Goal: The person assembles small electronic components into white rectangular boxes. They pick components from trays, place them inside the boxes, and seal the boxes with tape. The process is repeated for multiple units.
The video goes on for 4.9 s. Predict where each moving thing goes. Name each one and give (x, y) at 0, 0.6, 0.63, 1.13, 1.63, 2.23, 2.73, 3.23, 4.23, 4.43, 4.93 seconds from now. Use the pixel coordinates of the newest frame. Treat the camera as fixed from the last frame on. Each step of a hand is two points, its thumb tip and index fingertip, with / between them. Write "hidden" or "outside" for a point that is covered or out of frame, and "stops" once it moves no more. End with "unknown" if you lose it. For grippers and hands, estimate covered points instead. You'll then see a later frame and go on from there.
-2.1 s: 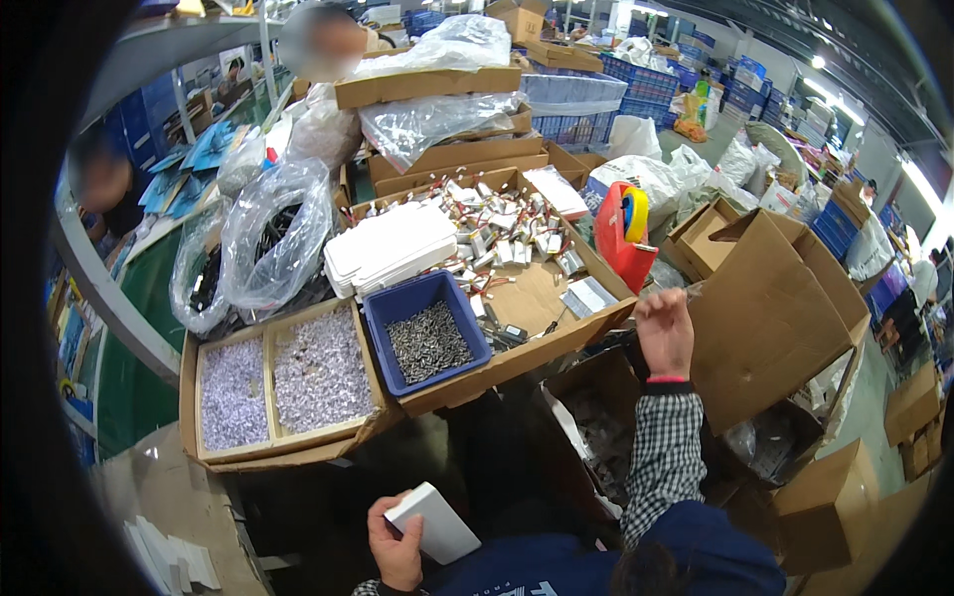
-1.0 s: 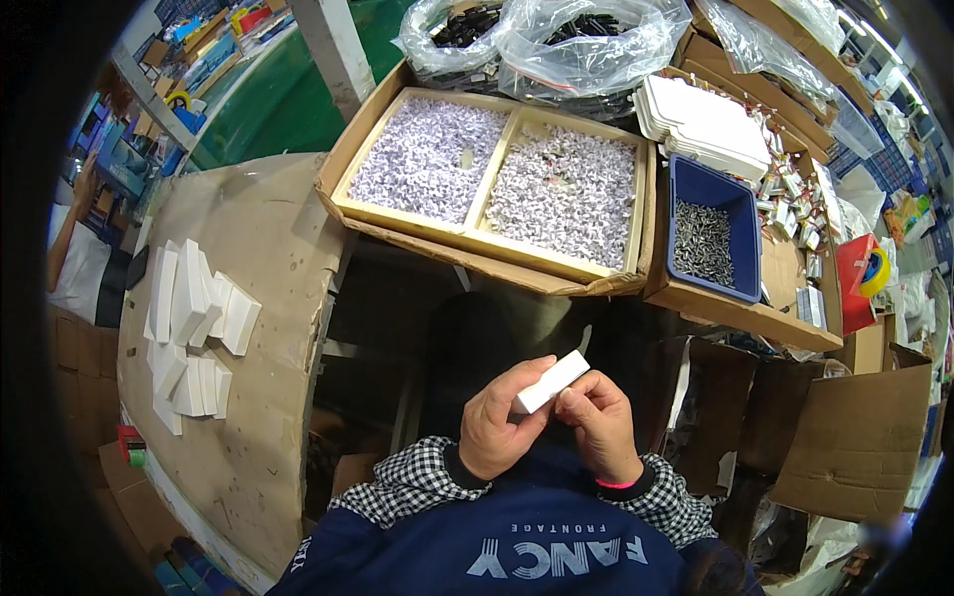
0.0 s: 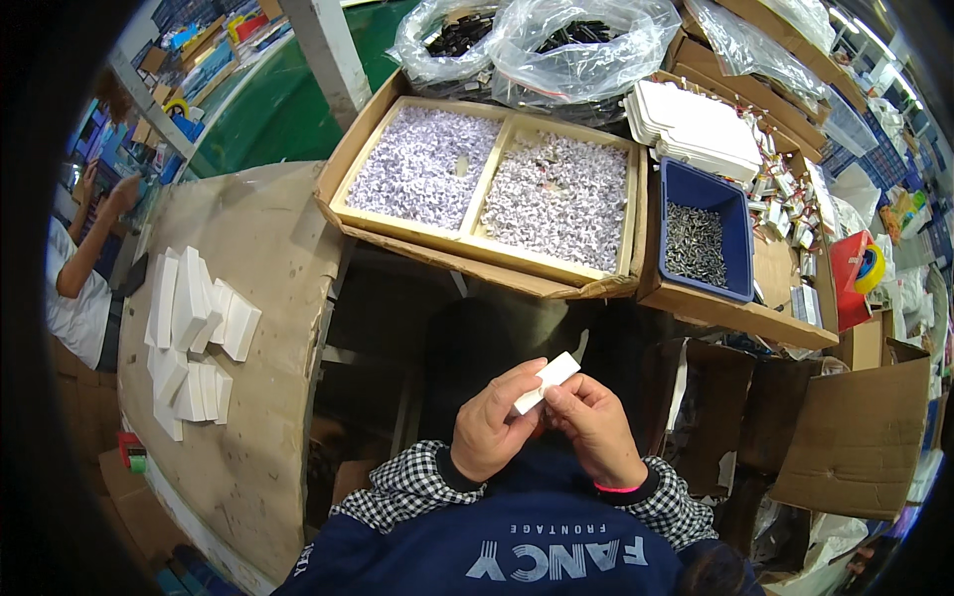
small white cardboard box: (546, 384) (533, 407) (533, 408) (525, 406) (563, 423) (568, 416) (552, 424) (542, 414) (575, 419) (566, 425) (547, 416)
folded paper leaflet: (805, 304) (805, 304) (805, 304) (805, 304) (805, 304) (805, 304) (805, 304) (793, 306) (618, 411) (588, 421) (546, 425)
left hand: (539, 407)/(539, 375) (523, 417)/(526, 382) (522, 420)/(526, 385) (499, 401)/(507, 359) (527, 442)/(553, 375) (567, 472)/(574, 379) (559, 480)/(582, 417) (553, 471)/(569, 410) (553, 481)/(609, 385) (549, 482)/(604, 388) (540, 478)/(576, 413)
right hand: (552, 387)/(553, 402) (524, 401)/(552, 383) (522, 403)/(550, 378) (526, 429)/(528, 403) (553, 434)/(555, 401) (560, 451)/(575, 357) (756, 344)/(755, 326) (812, 307)/(801, 290) (675, 432)/(666, 419) (632, 444)/(600, 423) (770, 285)/(770, 281)

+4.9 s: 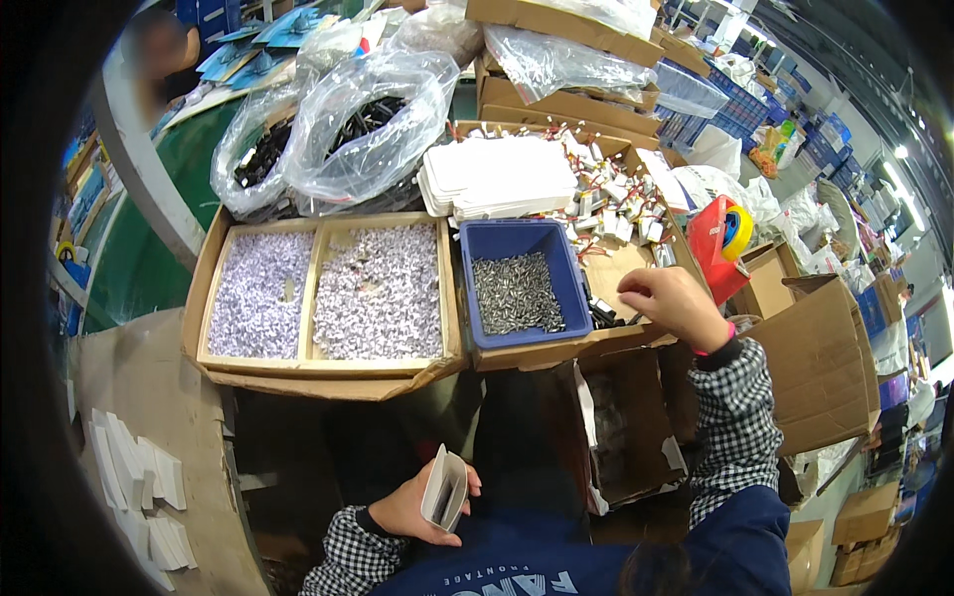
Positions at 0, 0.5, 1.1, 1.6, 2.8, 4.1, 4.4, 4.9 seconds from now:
small white cardboard box: (444, 490) (449, 483) (432, 476) (431, 471) (421, 469) (454, 499) (449, 511) (412, 478)
folded paper leaflet: (447, 498) (453, 490) (435, 483) (434, 478) (426, 476) hidden hidden hidden
small black component: (604, 313) (604, 313) (585, 300) hidden hidden (397, 527) hidden hidden
small silver battery with wires: hidden hidden hidden hidden (600, 273) hidden (391, 530) (386, 507)
left hand: (460, 545)/(471, 479) (468, 534)/(477, 470) (453, 527)/(461, 464) (450, 522)/(457, 460) (447, 518)/(448, 452) (462, 556)/(480, 456) (471, 544)/(467, 444) (441, 538)/(433, 456)
right hand: (621, 297)/(623, 291) (607, 309)/(615, 301) (599, 303)/(589, 294) (597, 273)/(585, 264) (601, 284)/(610, 271) (428, 534)/(398, 505) (404, 539)/(376, 519) (443, 466)/(403, 461)

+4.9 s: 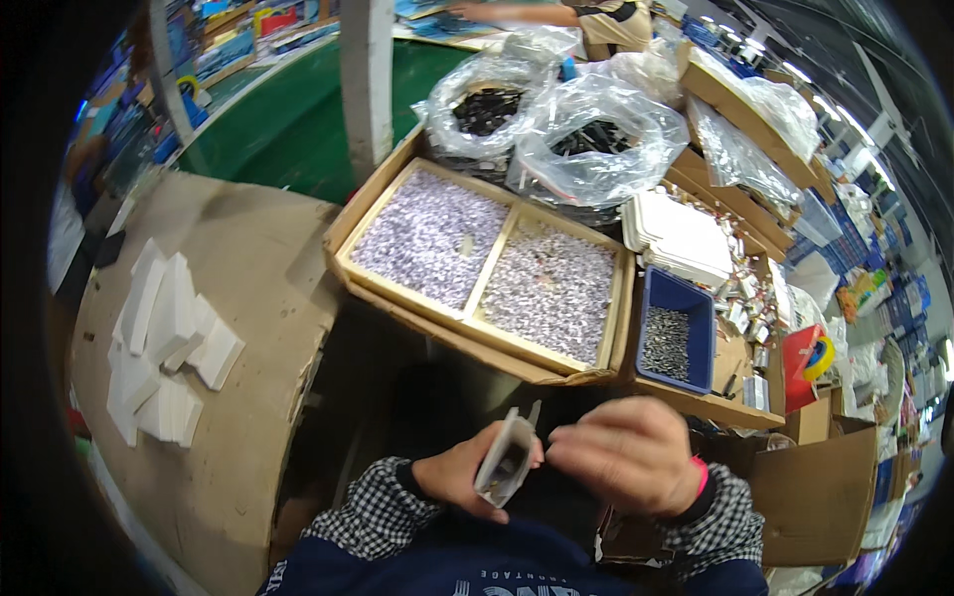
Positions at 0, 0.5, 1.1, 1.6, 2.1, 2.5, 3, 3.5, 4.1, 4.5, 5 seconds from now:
small white cardboard box: (505, 460) (461, 449) (471, 442) (490, 445) (510, 431) (521, 440) (501, 445) (484, 432) (476, 426) (464, 421) (447, 398)
small silver battery with wires: (484, 479) (463, 463) (472, 453) (492, 454) hidden hidden hidden hidden hidden hidden hidden
pinch of small metal screws: hidden hidden hidden (646, 349) (667, 340) (530, 453) hidden hidden hidden hidden hidden
pinch of small white plastic parts: hidden hidden hidden hidden hidden hidden hidden (554, 293) (502, 233) (477, 224) (469, 275)
left hand: (505, 524)/(534, 448) (469, 508)/(490, 439) (477, 506)/(501, 431) (496, 509)/(517, 432) (512, 497)/(528, 416) (521, 499)/(540, 401) (503, 501)/(513, 423) (493, 487)/(492, 414) (486, 479)/(486, 409) (476, 475)/(473, 396) (467, 458)/(455, 370)
right hand: (586, 457)/(565, 442) (677, 346)/(677, 338) (658, 366)/(658, 354) (651, 348)/(649, 344) (674, 347)/(674, 341) (547, 466)/(540, 449) (579, 312)/(579, 303) (558, 298)/(562, 288) (508, 234)/(509, 230) (480, 229)/(484, 225) (475, 284)/(471, 273)

